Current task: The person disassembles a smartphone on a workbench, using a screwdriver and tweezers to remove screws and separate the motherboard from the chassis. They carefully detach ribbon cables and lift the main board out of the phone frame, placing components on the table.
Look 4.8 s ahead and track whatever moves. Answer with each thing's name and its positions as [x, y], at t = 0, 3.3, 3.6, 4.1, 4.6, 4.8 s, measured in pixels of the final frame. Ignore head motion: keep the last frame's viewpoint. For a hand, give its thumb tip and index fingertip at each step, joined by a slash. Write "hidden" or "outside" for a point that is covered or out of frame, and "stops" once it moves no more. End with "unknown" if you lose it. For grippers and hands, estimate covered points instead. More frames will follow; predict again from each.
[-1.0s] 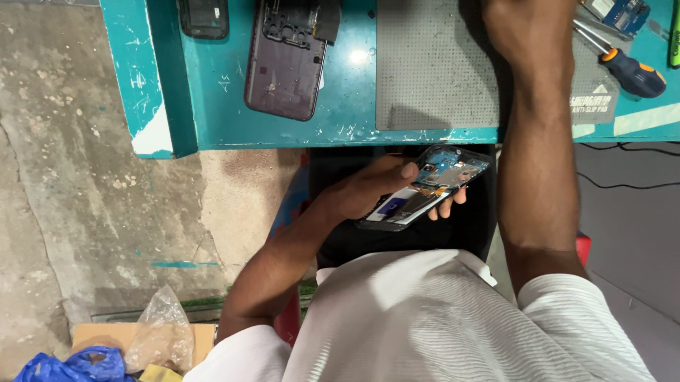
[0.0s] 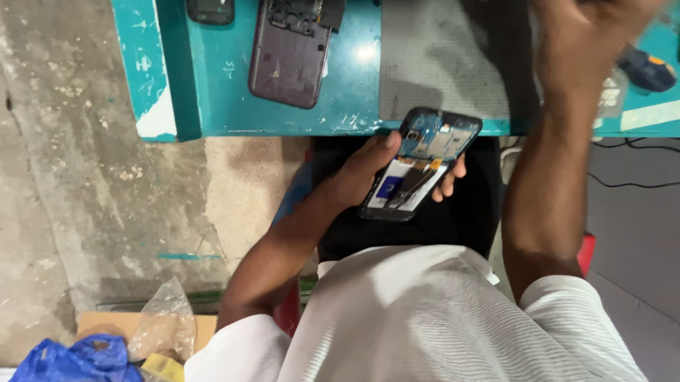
opened smartphone chassis with battery: [421, 166] [420, 163] [415, 161] [429, 174] [435, 174] [435, 175]
blue phone motherboard: [440, 136] [434, 133] [426, 132] [445, 148] [455, 150] [456, 151]
small thin metal pry tool: hidden hidden [639, 113] [572, 153] [493, 147] [484, 151]
left hand: [394, 134]/[456, 147] [396, 130]/[453, 146] [390, 128]/[447, 144] [406, 141]/[456, 158] [419, 144]/[462, 165] [420, 146]/[460, 169]
right hand: outside [668, 97]/[659, 93] [619, 126]/[644, 106] [575, 157]/[588, 154] [494, 153]/[511, 156] [486, 155]/[503, 160]

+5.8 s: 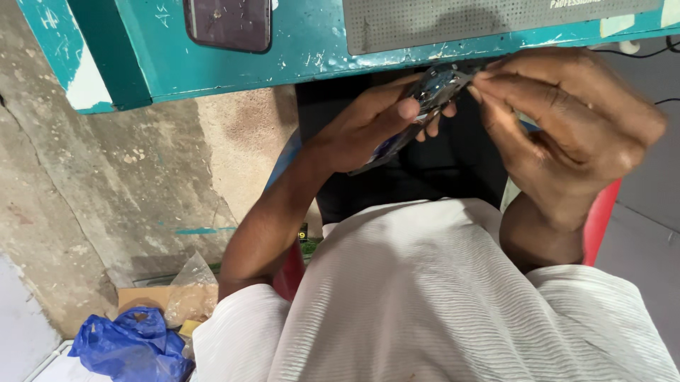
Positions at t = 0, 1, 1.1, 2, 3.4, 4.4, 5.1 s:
blue phone motherboard: [440, 89] [445, 91] [439, 92] [446, 95] [444, 88] [457, 95] [450, 72]
left hand: [411, 108]/[451, 105] [404, 101]/[448, 115] [403, 100]/[450, 106] [405, 94]/[450, 118] [398, 92]/[449, 109] [417, 106]/[450, 129] [385, 80]/[444, 108]
right hand: [480, 80]/[488, 73] [495, 56]/[495, 50] [488, 73]/[497, 62] [484, 57]/[477, 46] [542, 36]/[574, 4] [454, 116]/[472, 98] [488, 44]/[492, 44]

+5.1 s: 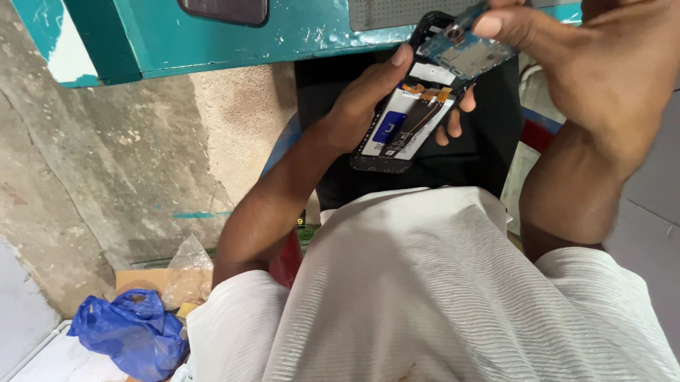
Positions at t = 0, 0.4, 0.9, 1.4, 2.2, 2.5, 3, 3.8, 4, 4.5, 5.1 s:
opened smartphone chassis with battery: [416, 99] [418, 72] outside outside outside stops
blue phone motherboard: [469, 46] outside outside outside outside outside outside outside outside outside outside
left hand: [400, 51]/[461, 85] [369, 22]/[456, 41] outside outside outside/[420, 0] outside outside outside outside outside outside
right hand: [513, 13]/[517, 13] outside outside outside outside outside outside outside outside outside outside

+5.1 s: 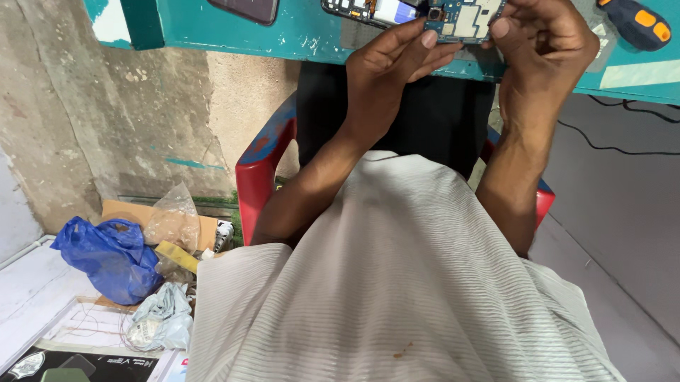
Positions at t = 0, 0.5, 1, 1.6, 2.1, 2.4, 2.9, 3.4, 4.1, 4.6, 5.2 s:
left hand: [426, 41]/[442, 20] [414, 43]/[438, 18] [412, 41]/[435, 12] [426, 41]/[443, 11] [426, 43]/[443, 12] [424, 42]/[441, 14] [441, 41]/[449, 18] [448, 37]/[452, 19] [453, 44]/[462, 7] [449, 44]/[458, 12] [450, 45]/[462, 15]
right hand: [498, 17]/[514, 0] [497, 17]/[513, 1] [496, 18]/outside [505, 17]/outside [505, 19]/outside [501, 22]/outside [495, 26]/outside [481, 13]/outside [475, 20]/[484, 11] stops

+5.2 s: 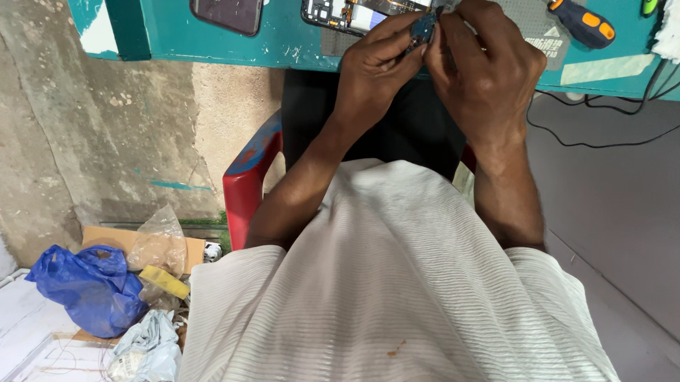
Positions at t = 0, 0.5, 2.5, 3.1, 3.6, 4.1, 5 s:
blue phone motherboard: [425, 28] [418, 29] [364, 47] [438, 54] [447, 40] [452, 38] [452, 44]
left hand: [422, 52]/[430, 25] [418, 50]/[423, 23] [361, 58]/[371, 46] [422, 65]/[432, 41] [415, 63]/[427, 37] [420, 64]/[432, 39] [419, 68]/[430, 45]
right hand: [440, 29]/[448, 20] [444, 29]/[448, 18] outside [463, 58]/[482, 30] [435, 69]/[446, 54] stops

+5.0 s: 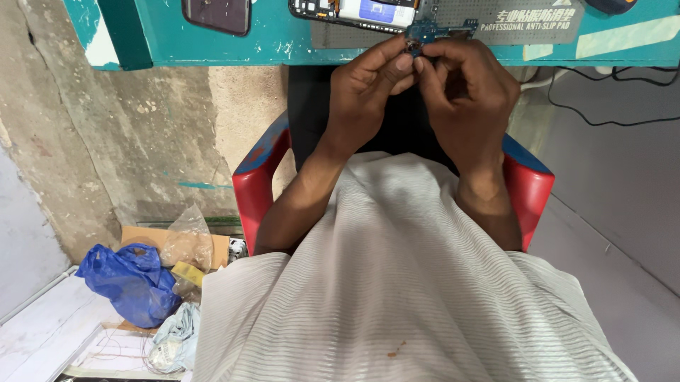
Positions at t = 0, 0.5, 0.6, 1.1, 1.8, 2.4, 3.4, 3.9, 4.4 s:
blue phone motherboard: [436, 35] [430, 32] [430, 31] [427, 36] [425, 37] [423, 32] [407, 37] [398, 52] [371, 58]
left hand: [405, 63]/[416, 37] [397, 57]/[411, 32] [401, 58]/[414, 31] [405, 64]/[418, 41] [405, 65]/[418, 46] [402, 58]/[415, 39] [374, 59]/[389, 37] [367, 69]/[382, 49] [340, 75]/[356, 52]
right hand: [420, 57]/[431, 47] [421, 60]/[438, 49] [420, 57]/[432, 49] [423, 54]/[433, 52] [424, 51]/[433, 52] [416, 46]/[434, 33] unknown

